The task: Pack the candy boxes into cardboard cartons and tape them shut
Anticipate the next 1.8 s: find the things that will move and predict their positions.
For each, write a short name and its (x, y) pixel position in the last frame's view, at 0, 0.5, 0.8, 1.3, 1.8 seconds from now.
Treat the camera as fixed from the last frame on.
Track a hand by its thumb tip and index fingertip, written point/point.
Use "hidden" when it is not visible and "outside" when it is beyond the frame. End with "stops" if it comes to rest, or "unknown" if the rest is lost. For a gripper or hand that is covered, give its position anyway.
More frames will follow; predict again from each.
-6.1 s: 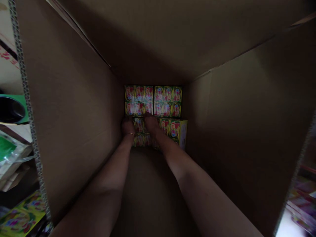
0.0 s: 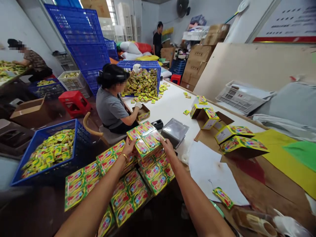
yellow-green candy box pack: (146, 139) (145, 146) (143, 155) (121, 223) (127, 202)
left hand: (136, 138)/(131, 135) (138, 147)/(134, 139) (130, 155)/(131, 145) (111, 151)/(108, 149) unknown

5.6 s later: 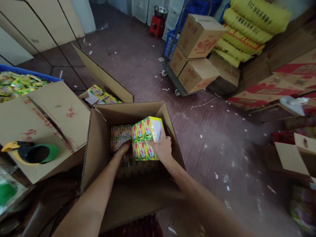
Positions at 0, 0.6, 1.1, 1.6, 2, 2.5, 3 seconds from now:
yellow-green candy box pack: (147, 139) (144, 132) (145, 133) (145, 133) (142, 142) hidden hidden
left hand: (133, 138)/(135, 142) (144, 146)/(142, 134) (146, 143)/(148, 137) (147, 146)/(149, 138) (118, 134)/(119, 125) unknown
right hand: (148, 141)/(162, 130) (152, 133)/(157, 126) (150, 133)/(155, 126) (155, 148)/(152, 138) (168, 196)/(161, 188) unknown

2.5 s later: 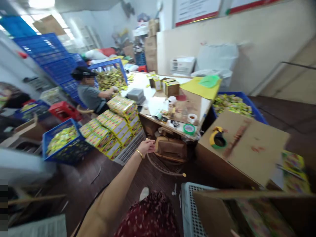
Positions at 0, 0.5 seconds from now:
left hand: (154, 143)/(156, 142) (84, 154)/(85, 154)

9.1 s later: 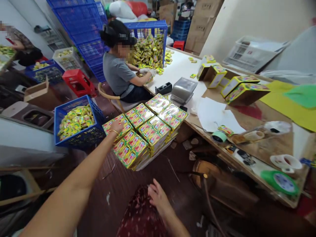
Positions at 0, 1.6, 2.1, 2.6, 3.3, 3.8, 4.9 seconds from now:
yellow-green candy box pack: (118, 126) hidden hidden outside outside outside outside

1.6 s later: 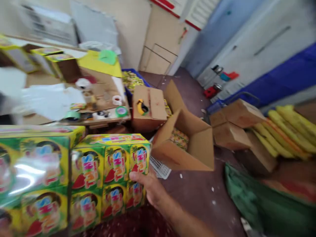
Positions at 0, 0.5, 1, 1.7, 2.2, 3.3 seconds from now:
yellow-green candy box pack: hidden (204, 121) (182, 132) (181, 127) (180, 124) (180, 124)
yellow-green candy box pack: (110, 182) (241, 143) (216, 138) (212, 129) (195, 131) (193, 134)
right hand: (132, 175)/(134, 155) (248, 144)/(242, 142) (216, 138)/(223, 139) (213, 129)/(221, 129) (199, 132)/(203, 133) (192, 143)/(193, 141)

